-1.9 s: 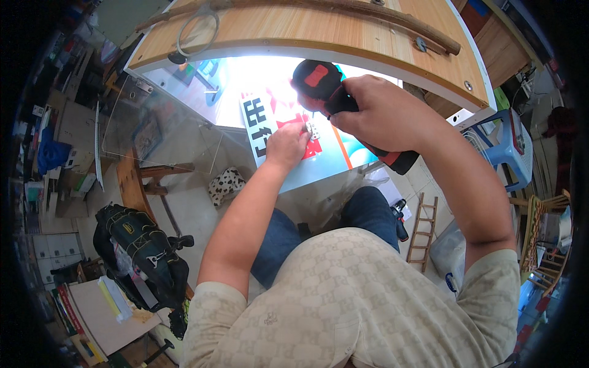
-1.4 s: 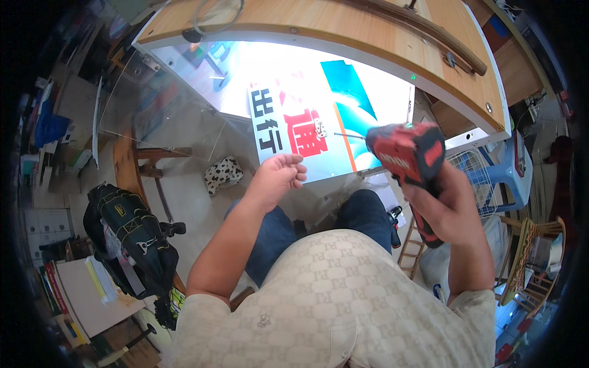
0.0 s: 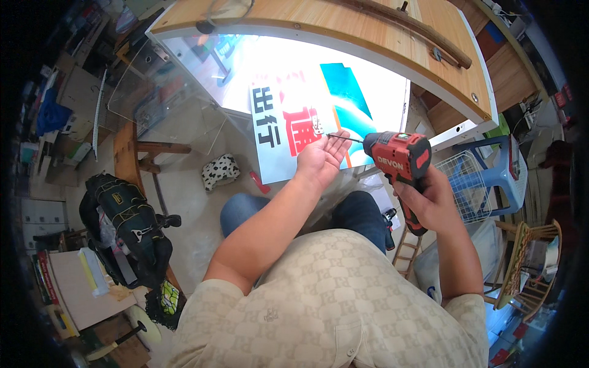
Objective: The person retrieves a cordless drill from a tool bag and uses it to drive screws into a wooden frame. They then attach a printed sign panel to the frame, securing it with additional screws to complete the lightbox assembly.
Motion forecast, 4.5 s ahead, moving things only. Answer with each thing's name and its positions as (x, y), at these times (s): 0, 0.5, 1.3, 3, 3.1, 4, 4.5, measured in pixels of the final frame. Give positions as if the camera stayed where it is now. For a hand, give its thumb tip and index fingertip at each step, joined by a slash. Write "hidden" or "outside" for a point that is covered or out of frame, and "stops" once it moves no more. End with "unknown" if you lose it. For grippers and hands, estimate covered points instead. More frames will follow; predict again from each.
red cordless drill: (400, 159) (388, 137) (348, 87) stops
left hand: (323, 135)/(336, 131) (323, 133)/(334, 128) (312, 128)/(307, 121) (309, 130)/(308, 123) stops
right hand: (399, 187)/(397, 170) (390, 162)/(385, 147) (348, 103)/(363, 101) (350, 110)/(357, 105) (350, 110)/(358, 105) (348, 112)/(357, 109) (348, 113)/(357, 110)

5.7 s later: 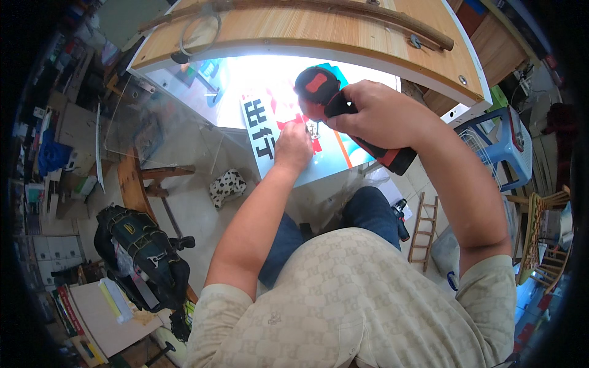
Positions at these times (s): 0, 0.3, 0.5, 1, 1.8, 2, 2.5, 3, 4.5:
red cordless drill: (327, 98) (325, 94) (370, 138) (430, 196) (387, 204) (386, 204) (385, 202) hidden (388, 201)
printed sign panel with ring latch: (306, 129) (308, 126) (306, 122) (309, 122) (253, 145) (259, 148) (323, 152) (381, 133) (391, 81)
left hand: (307, 135)/(304, 132) (306, 134)/(304, 129) (311, 131)/(306, 130) (307, 130)/(302, 131) (254, 153)/(258, 145) (258, 152)/(261, 143) (304, 136)/(309, 132) (351, 120)/(356, 118) (386, 142)/(381, 110)
right hand: (335, 121)/(347, 110) (341, 128)/(352, 115) (385, 175)/(383, 158) (429, 211)/(434, 204) (393, 211)/(398, 203) (393, 211)/(397, 202) (389, 212)/(395, 202) (389, 202)/(392, 190) (402, 105)/(403, 106)

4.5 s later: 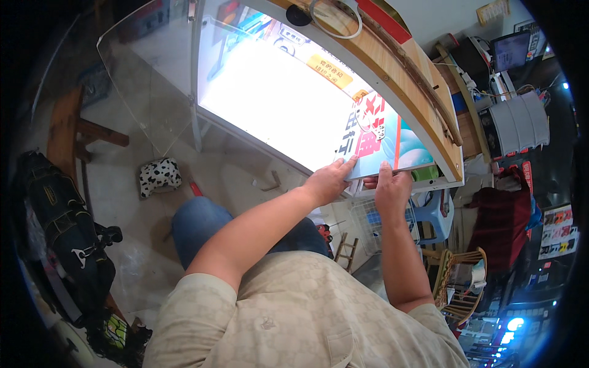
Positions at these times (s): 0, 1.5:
printed sign panel with ring latch: (377, 138) (388, 155)
left hand: (348, 184)/(355, 157) (356, 198)/(369, 172)
right hand: (384, 161)/(380, 162) (398, 179)/(423, 170)

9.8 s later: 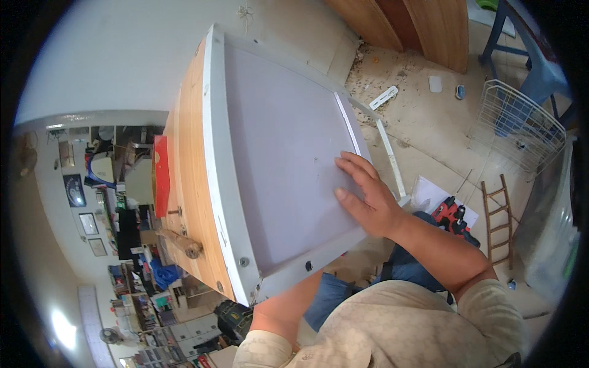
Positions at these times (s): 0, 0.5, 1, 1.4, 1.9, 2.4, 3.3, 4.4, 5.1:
printed sign panel with ring latch: (290, 156) (329, 156) (376, 156) (357, 162) (345, 145) (349, 145) (343, 147) (388, 185) (370, 186)
white shelf board: hidden hidden (303, 182) (303, 182) (303, 186) (298, 208) (282, 204) (289, 221) (289, 221)
right hand: (342, 198)/(341, 162) (345, 262)/(346, 191) (366, 182)/(377, 152) (375, 176)/(389, 143) (372, 167)/(382, 133) (373, 167)/(388, 131) (377, 175)/(383, 134) (369, 193)/(379, 164) (349, 203)/(361, 172)

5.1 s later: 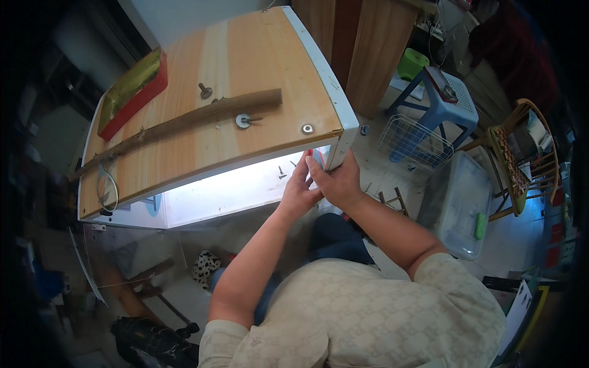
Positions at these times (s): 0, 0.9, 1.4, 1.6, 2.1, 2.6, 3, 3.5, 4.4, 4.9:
printed sign panel with ring latch: (318, 158) (324, 152) (321, 148) (318, 142) (301, 129) (283, 116) stops
black cordless drill: (366, 230) (366, 230) (366, 230) (366, 230) (366, 230) (358, 230) (358, 231) (390, 227) (345, 234) (231, 225)
left hand: (331, 187)/(311, 148) (315, 221)/(308, 201) (290, 231)/(286, 217) (284, 233)/(280, 219) (276, 199)/(271, 177) (246, 221)/(244, 206) (245, 242)/(243, 230) (254, 194)/(250, 184) (348, 270)/(349, 231) (240, 249)/(246, 222)
right hand: (309, 162)/(320, 140) (314, 163)/(330, 134) (312, 162)/(330, 134) (312, 169)/(332, 129) (364, 180)/(371, 168) (369, 246)/(370, 234) (365, 247)/(368, 233) (394, 243)/(401, 227) (340, 260)/(344, 224) (324, 153)/(362, 108)

